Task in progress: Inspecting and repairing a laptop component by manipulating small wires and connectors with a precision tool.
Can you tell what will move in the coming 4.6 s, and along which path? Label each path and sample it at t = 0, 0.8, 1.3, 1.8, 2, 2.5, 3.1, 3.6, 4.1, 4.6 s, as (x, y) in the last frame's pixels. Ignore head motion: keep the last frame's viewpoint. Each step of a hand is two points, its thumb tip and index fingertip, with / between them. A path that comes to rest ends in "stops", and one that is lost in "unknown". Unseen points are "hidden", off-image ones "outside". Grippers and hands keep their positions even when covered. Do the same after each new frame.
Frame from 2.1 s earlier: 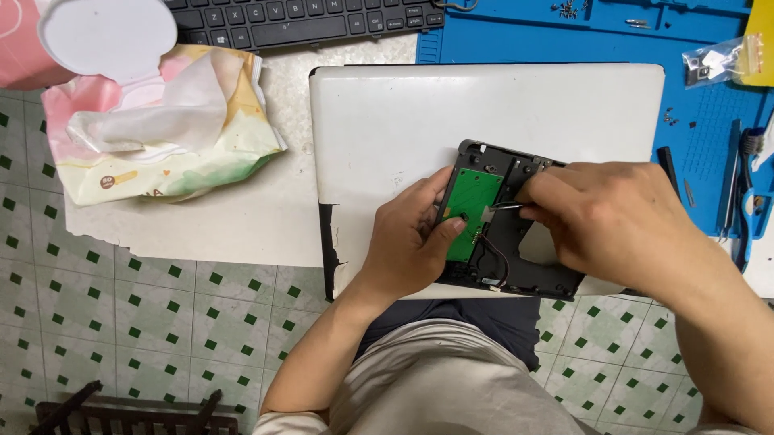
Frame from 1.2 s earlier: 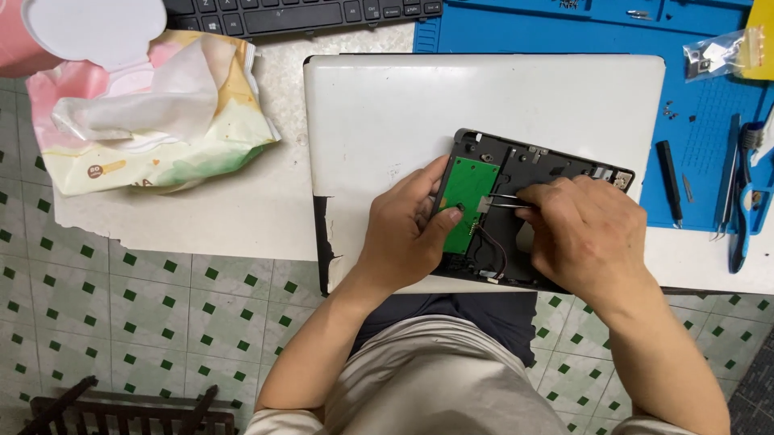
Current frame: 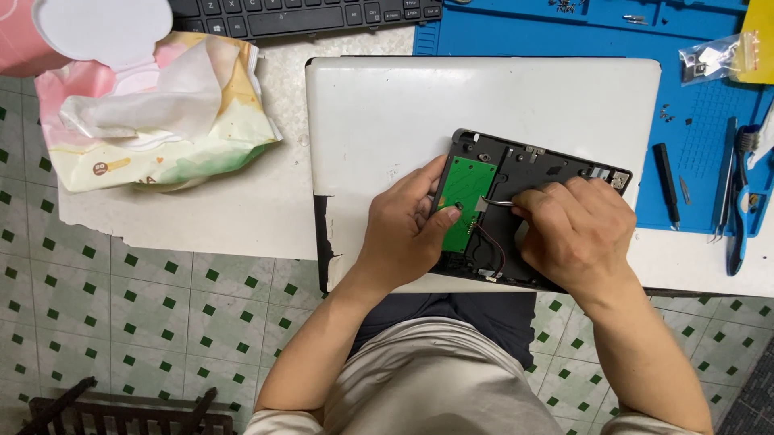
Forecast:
black plastic casing with cutout: (514, 205) (515, 204) (518, 202) (519, 192) (522, 178) (522, 169) (525, 177) (524, 184) stops
curved black tweezers: (508, 204) (506, 204) (508, 202) (499, 232) (497, 224) (494, 213) (503, 229) (506, 236) stops
right hand: (535, 191)/(528, 203) (533, 191)/(524, 206) (525, 198)/(524, 199) (497, 214)/(492, 199) (494, 214)/(489, 198) (494, 211)/(492, 203) (503, 211)/(493, 208) (505, 216)/(496, 216) (509, 221)/(497, 221) (506, 220)/(497, 223)

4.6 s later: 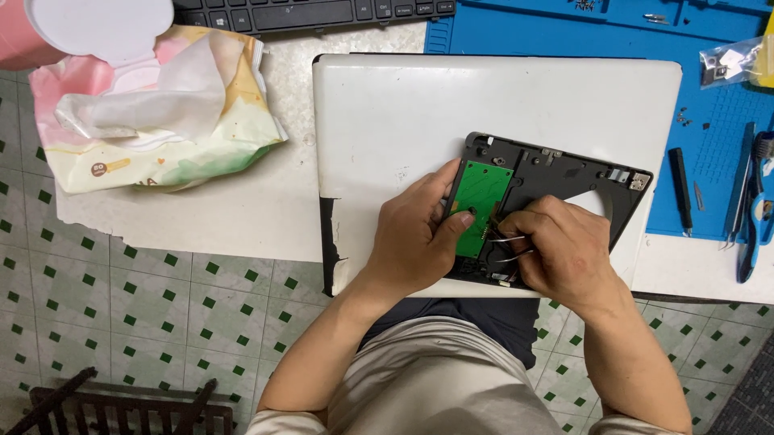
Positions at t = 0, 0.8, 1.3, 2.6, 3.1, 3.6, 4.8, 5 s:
black plastic casing with cutout: (538, 193) (538, 194) (540, 219) (532, 224) (552, 225) (544, 218) stops
curved black tweezers: (520, 245) (534, 245) (717, 230) (727, 230) (560, 213) (534, 209) (544, 217) (546, 217)
left hand: (462, 209)/(460, 159) (464, 209)/(460, 158) (466, 218)/(457, 153) (461, 216)/(457, 166) (475, 217)/(479, 209) (468, 216)/(477, 211) (472, 215)/(473, 199) (468, 217)/(464, 176)
right hand: (517, 226)/(508, 230) (527, 228)/(516, 235) (698, 211)/(712, 217) (693, 216)/(715, 200) (569, 224)/(564, 201) (537, 228)/(540, 189) (542, 227)/(530, 192) (543, 224)/(533, 191)

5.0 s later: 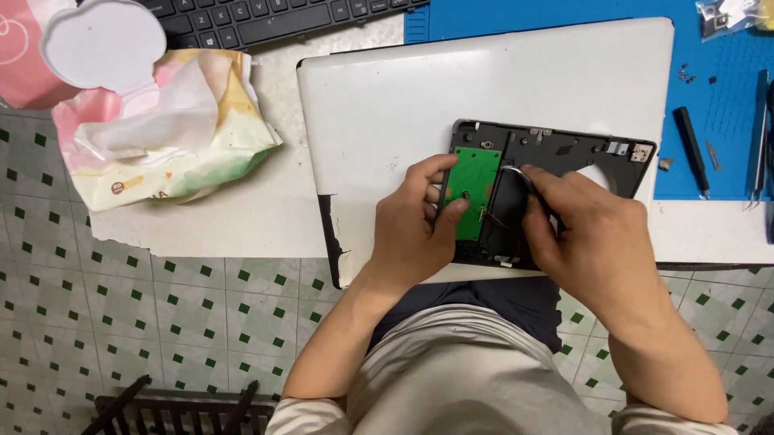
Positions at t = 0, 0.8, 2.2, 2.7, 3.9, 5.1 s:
black plastic casing with cutout: (532, 198) (538, 201) (556, 197) (549, 199) (574, 218) (558, 207)
green circuit board with wires: (469, 193) (471, 194) (487, 190) (476, 181) (496, 188) (481, 182)
curved black tweezers: (536, 195) (539, 234) (542, 229) (675, 222) (679, 274) (569, 188)
left hand: (459, 203)/(451, 162) (463, 201)/(457, 169) (494, 235)/(484, 175) (476, 227)/(464, 182) (495, 232)/(475, 207) (488, 250)/(456, 212)
right hand: (534, 202)/(521, 170) (519, 235)/(529, 221) (517, 228)/(520, 234) (651, 196)/(654, 207) (641, 264)/(636, 219) (514, 185)/(514, 183)

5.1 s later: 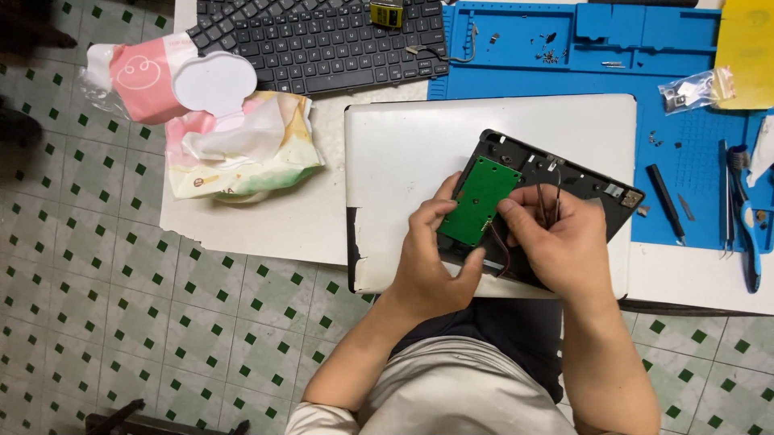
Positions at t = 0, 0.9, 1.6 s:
black plastic casing with cutout: (532, 211) (498, 219) (520, 221)
green circuit board with wires: (479, 202) (548, 191) (577, 255)
curved black tweezers: (549, 209) (611, 195) (645, 269)
left hand: (479, 246)/(454, 210) (451, 249)/(443, 207) (442, 247)/(424, 242)
right hand: (505, 205)/(505, 204) (571, 196)/(578, 209) (605, 261)/(610, 267)

